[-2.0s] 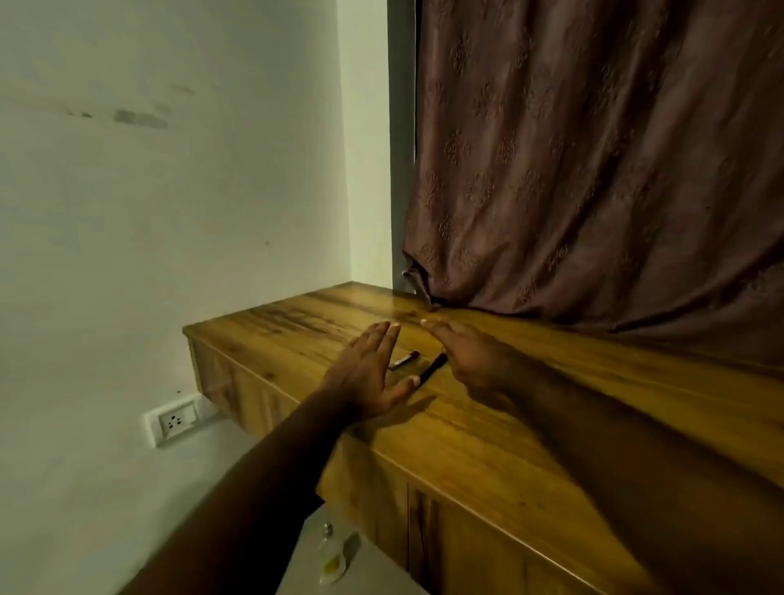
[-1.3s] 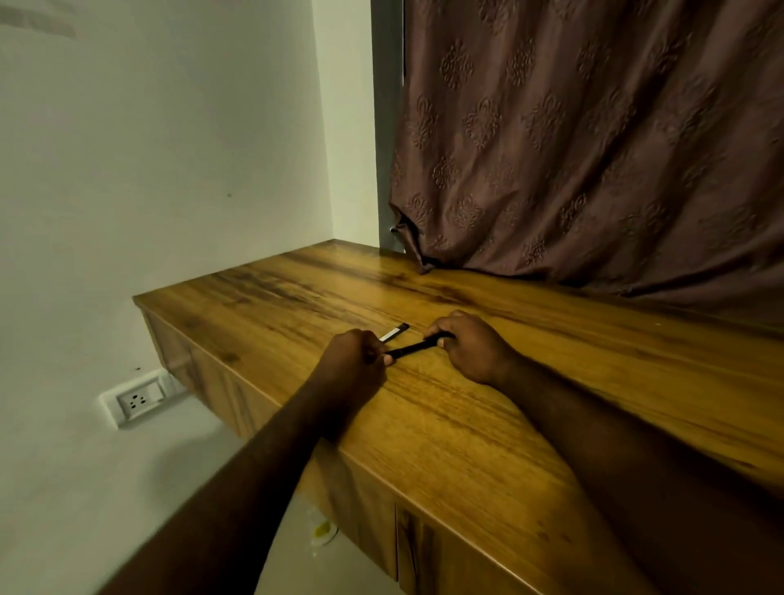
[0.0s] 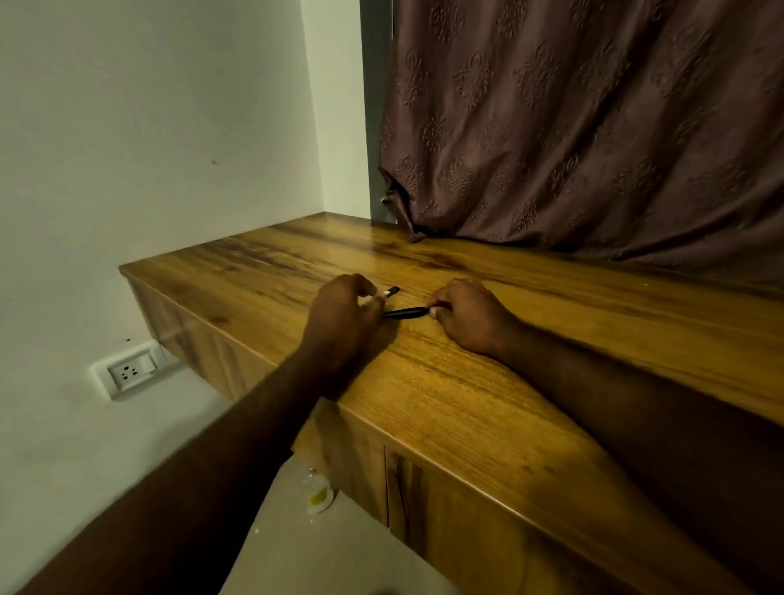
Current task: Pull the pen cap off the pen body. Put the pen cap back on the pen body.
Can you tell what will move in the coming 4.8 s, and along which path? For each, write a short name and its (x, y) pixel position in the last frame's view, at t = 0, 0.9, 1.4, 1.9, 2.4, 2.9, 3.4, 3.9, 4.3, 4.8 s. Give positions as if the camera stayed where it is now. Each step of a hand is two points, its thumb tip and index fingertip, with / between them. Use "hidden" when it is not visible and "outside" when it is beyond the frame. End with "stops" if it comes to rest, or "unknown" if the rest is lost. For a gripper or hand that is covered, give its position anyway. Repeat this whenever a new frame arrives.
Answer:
small black pencil end cap: hidden hidden (444, 297) (447, 301) (471, 312) stops
tiny white eraser plug: hidden hidden hidden hidden (438, 299) (437, 301) (437, 302) (442, 306) (449, 310) (485, 306)
left hand: (381, 293)/(374, 293) (421, 310)/(411, 312) (422, 307)/(408, 315) (419, 312)/(411, 319) (412, 307)/(407, 312) (412, 309)/(406, 313) (415, 309)/(406, 314) (418, 311)/(413, 317) (420, 312)/(416, 323) (415, 311)/(410, 315)
right hand: (432, 308)/(427, 314) (445, 297)/(441, 303) (452, 295)/(445, 294) (451, 301)/(448, 300) (472, 312)/(470, 313) (470, 316)/(470, 307) (491, 269)/(493, 290) (448, 310)/(442, 302) (450, 310)/(451, 311) (488, 305)/(487, 311)

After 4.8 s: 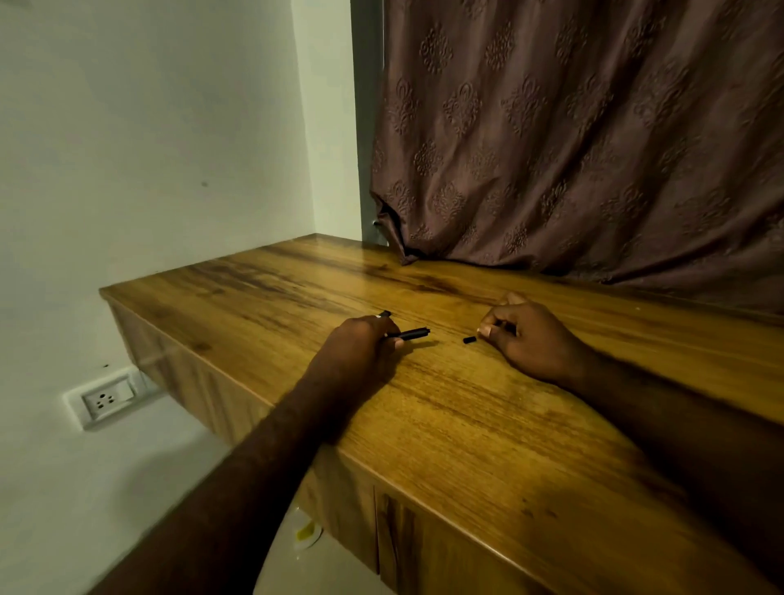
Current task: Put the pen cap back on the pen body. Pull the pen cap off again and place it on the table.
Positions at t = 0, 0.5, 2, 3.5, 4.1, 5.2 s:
black mechanical pencil body: (399, 336) (398, 340) (405, 354) (414, 348) stops
clear pencil lead case with white label: (381, 317) (381, 317) (381, 317) (423, 313) (417, 315) (397, 302)
black lead case cap: (387, 313) (387, 313) (387, 313) (448, 310) (439, 312) hidden
left hand: (406, 337)/(401, 342) (402, 344)/(400, 340) (377, 365)/(377, 357) (424, 328)/(419, 321) (418, 339)/(415, 327) (403, 317)/(407, 304)
right hand: (481, 331)/(480, 336) (482, 344)/(480, 341) (446, 342)/(427, 337) (453, 285)/(444, 310) (444, 307)/(438, 305) (503, 330)/(501, 334)

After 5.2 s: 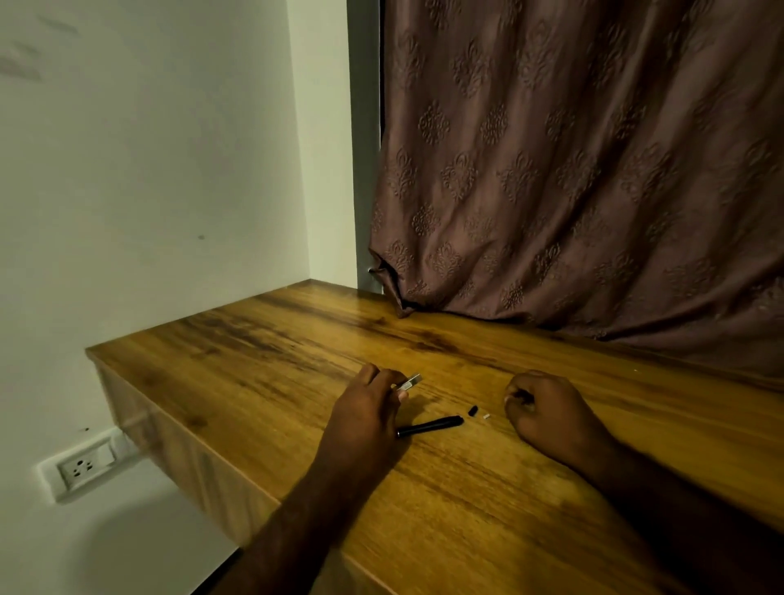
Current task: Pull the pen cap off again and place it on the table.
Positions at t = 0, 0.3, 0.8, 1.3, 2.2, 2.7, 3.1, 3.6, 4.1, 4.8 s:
clear pencil lead case with white label: (405, 385) (411, 388) (420, 395) (413, 387) (423, 400) (430, 402) (431, 399) (430, 400) (433, 404) (431, 407)
left hand: (408, 392)/(412, 378) (418, 397)/(421, 379) (423, 412)/(429, 387) (417, 400)/(414, 389) (424, 406)/(422, 394) (428, 410)/(425, 393) (425, 402)/(423, 390) (422, 401)/(423, 391) stops
right hand: (508, 400)/(506, 406) (463, 382)/(465, 401) (444, 392)/(440, 413) (465, 396)/(447, 391) (455, 414)/(438, 412) (449, 408)/(437, 415) (447, 401)/(444, 411) (452, 402)/(439, 411) (458, 420)/(440, 419) (455, 423)/(437, 426)

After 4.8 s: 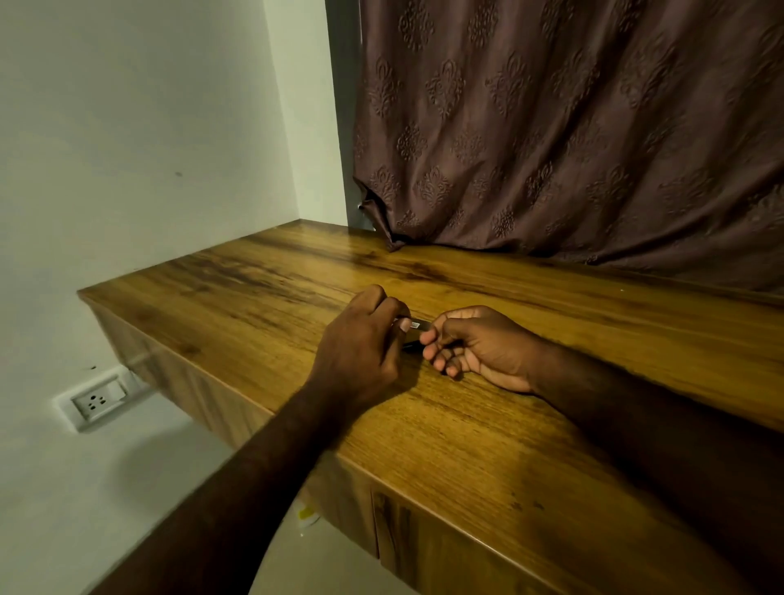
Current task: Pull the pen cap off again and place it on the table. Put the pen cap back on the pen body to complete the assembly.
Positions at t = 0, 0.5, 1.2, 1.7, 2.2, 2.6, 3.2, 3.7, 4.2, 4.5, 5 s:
clear pencil lead case with white label: (412, 324) (409, 324) (404, 323) (399, 317) (395, 313) (393, 313) (381, 291) (376, 292) stops
thin pencil lead: hidden hidden hidden hidden (426, 316) (429, 315) hidden hidden hidden (470, 329) (467, 331)
left hand: (406, 320)/(405, 317) (404, 317)/(401, 316) (398, 318)/(402, 319) (391, 312)/(396, 314) (387, 309)/(392, 314) (384, 307)/(388, 312) (371, 296)/(376, 298) stops
right hand: (438, 341)/(420, 344) (438, 347)/(420, 346) (437, 338)/(421, 339) (440, 304)/(420, 331) (431, 315)/(429, 319) (436, 309)/(437, 318) (465, 291)/(463, 303) (448, 309)/(446, 317) (490, 304)/(492, 316) (480, 330)/(484, 335) (474, 338)/(483, 339)

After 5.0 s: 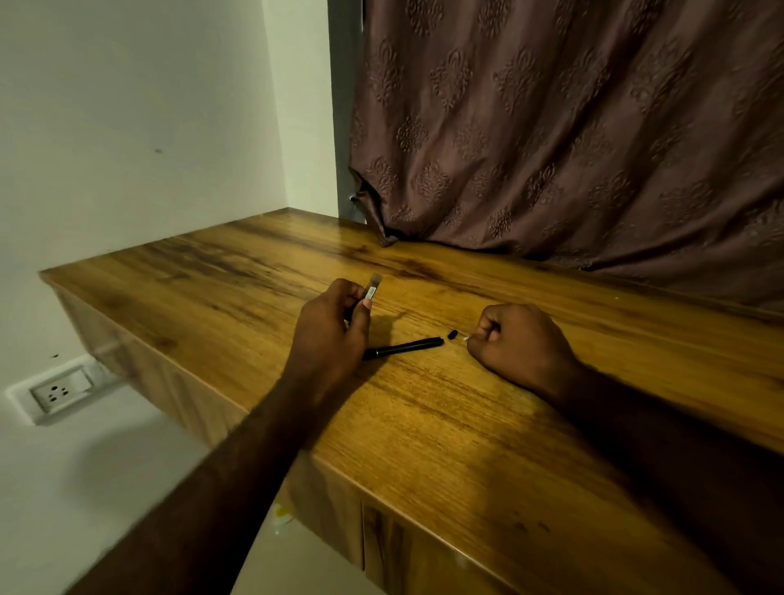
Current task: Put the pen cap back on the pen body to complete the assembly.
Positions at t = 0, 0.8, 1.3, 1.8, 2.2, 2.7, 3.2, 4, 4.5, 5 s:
clear pencil lead case with white label: (370, 293) (383, 300) (383, 300) (383, 297) (393, 312) (397, 315) (391, 325) (383, 312) (335, 301) (343, 305)
black lead case cap: (492, 332) (492, 332) (471, 312) (446, 287) (415, 305) (418, 307) (404, 323) (399, 297) (349, 284) (356, 299)
left hand: (367, 298)/(372, 294) (377, 302)/(388, 300) (376, 305)/(388, 301) (375, 299)/(383, 293) (385, 313)/(394, 308) (390, 314)/(394, 315) (385, 316)/(387, 326) (386, 313)/(387, 314) (340, 296)/(337, 302) (344, 310)/(344, 308)
right hand: (471, 342)/(480, 343) (497, 327)/(495, 326) (488, 331)/(488, 328) (441, 293)/(437, 282) (417, 302)/(407, 292) (422, 304)/(411, 297) (408, 324)/(397, 313) (417, 313)/(401, 289) (393, 342)/(379, 322) (384, 350)/(371, 318)

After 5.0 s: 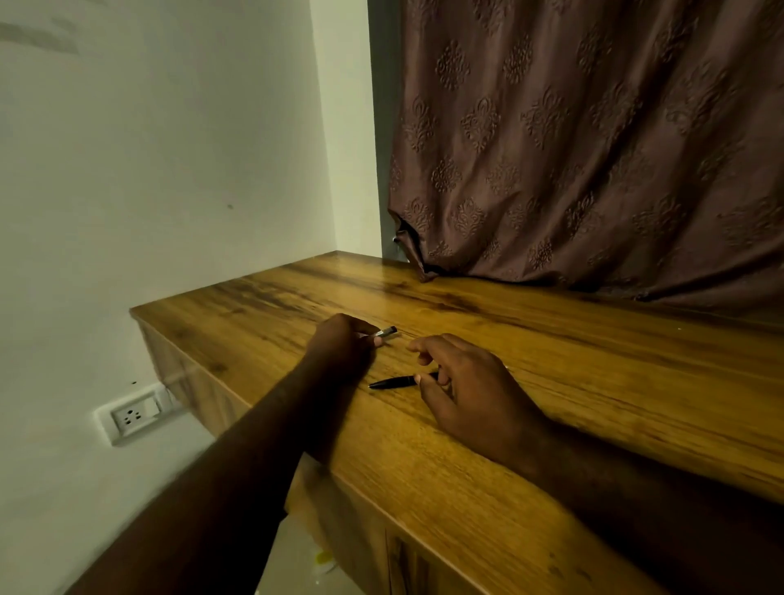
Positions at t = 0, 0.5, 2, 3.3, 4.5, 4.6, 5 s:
black mechanical pencil body: (414, 380) (414, 380) (448, 374) (415, 341) (435, 356) (431, 353) (422, 352)
clear pencil lead case with white label: (379, 335) (363, 350) stops
left hand: (380, 340)/(380, 338) (346, 311)/(348, 337) (435, 371)/(434, 369) (411, 344)/(419, 339) (437, 360)/(432, 354) (427, 356)/(427, 349) (430, 348)/(423, 344)
right hand: (413, 375)/(400, 343) (483, 311)/(492, 335) (514, 357)/(515, 366) (504, 354)/(506, 356) (470, 372)/(472, 362) (449, 439)/(448, 415) (475, 398)/(477, 400)

